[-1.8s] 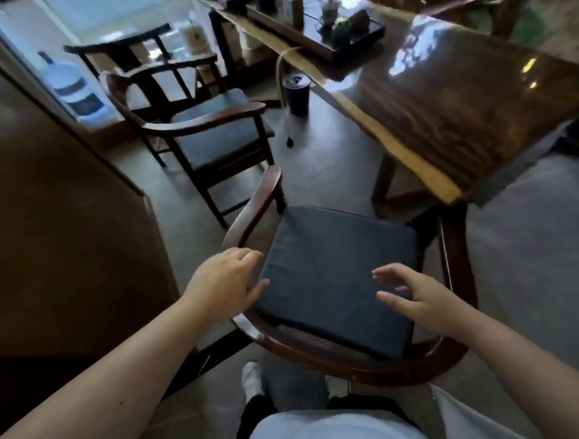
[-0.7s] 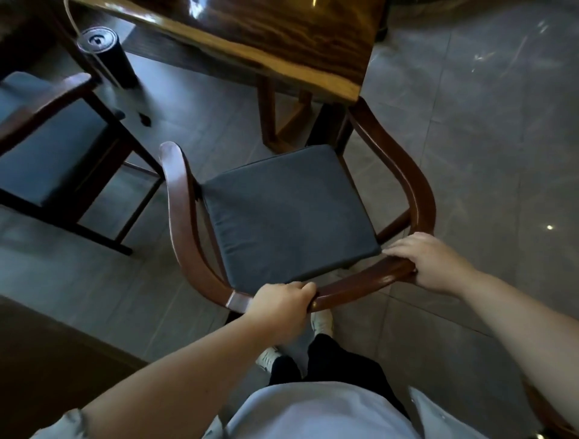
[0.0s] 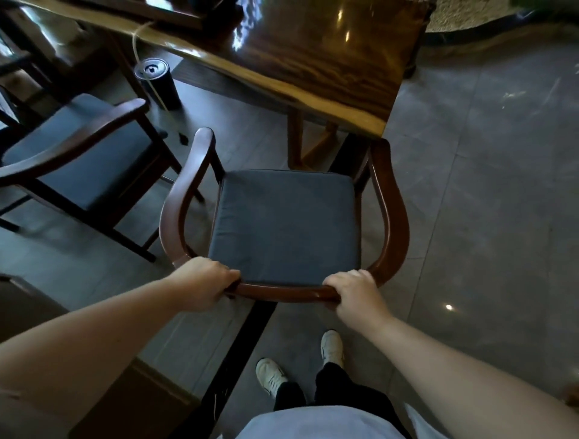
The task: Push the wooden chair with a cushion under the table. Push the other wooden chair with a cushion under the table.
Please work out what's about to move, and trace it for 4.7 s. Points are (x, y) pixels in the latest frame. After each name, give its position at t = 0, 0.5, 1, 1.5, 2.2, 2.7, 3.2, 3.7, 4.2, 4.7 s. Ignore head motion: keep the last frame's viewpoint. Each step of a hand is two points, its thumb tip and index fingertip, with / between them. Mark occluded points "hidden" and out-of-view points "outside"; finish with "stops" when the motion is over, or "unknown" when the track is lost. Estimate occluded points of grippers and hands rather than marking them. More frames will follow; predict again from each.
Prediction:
wooden armchair with dark cushion: (285, 226) (278, 219) (282, 221) (274, 217) (270, 208) (185, 136) stops
left hand: (225, 289)/(232, 285) (211, 274)/(219, 268) (255, 279)/(260, 275) (220, 266)/(229, 263) (196, 242)/(209, 240) (150, 241)/(143, 212) (26, 221)/(14, 207) outside outside outside
right hand: (328, 298)/(322, 287) (333, 292)/(325, 265) (375, 281)/(360, 264) (346, 281)/(340, 270) (323, 275)/(318, 261) (235, 234)/(220, 204) (128, 194)/(112, 172) (66, 176)/(61, 154) (23, 161)/(27, 146) outside/(1, 150)

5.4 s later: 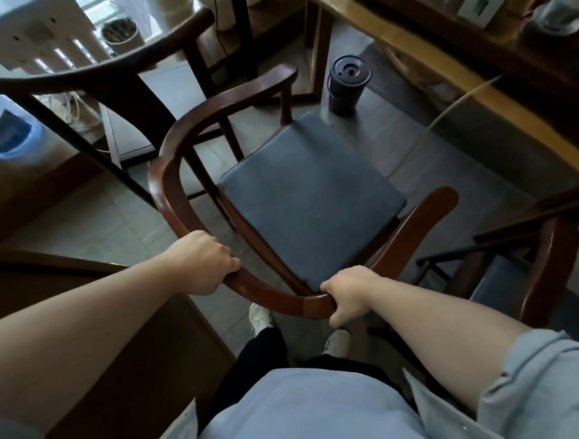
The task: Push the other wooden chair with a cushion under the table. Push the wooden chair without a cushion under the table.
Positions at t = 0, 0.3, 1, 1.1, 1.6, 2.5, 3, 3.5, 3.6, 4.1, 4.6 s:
wooden armchair with dark cushion: (312, 201) (327, 197) (338, 199) (339, 200) (361, 209) (373, 217) (368, 215) stops
left hand: (227, 272)/(237, 268) (285, 284)/(285, 278) (311, 283)/(311, 275) (313, 286)/(312, 276) (338, 294)/(339, 283) (361, 302)/(364, 294) (386, 311)/(378, 274) (242, 192)/(234, 157) (209, 173)/(198, 137) (94, 114)/(77, 76) (65, 78)/(47, 37)
right hand: (331, 323)/(335, 303) (391, 314)/(385, 295) (429, 312)/(424, 296) (429, 314)/(427, 299) (448, 340)/(433, 315) (469, 359)/(456, 333) (453, 329)/(439, 283) (319, 192)/(310, 138) (288, 170)/(279, 116) (175, 104)/(159, 52) (147, 70)/(127, 31)

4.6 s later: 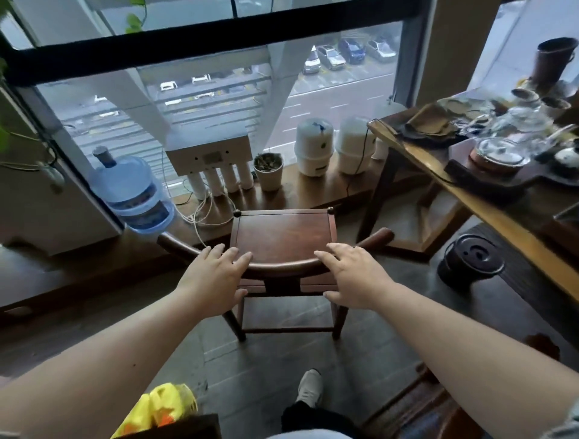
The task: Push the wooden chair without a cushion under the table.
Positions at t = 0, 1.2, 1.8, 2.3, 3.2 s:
wooden chair without cushion: (283, 249) (280, 250) (313, 263) (358, 268) (363, 275)
left hand: (250, 287)/(251, 245) (225, 273)/(229, 270) (249, 270)/(254, 269) (290, 245)/(295, 247) (291, 230)/(293, 234)
right hand: (323, 292)/(316, 248) (316, 276)/(318, 272) (339, 302)/(342, 300) (357, 312)/(359, 313) (327, 309)/(331, 310)

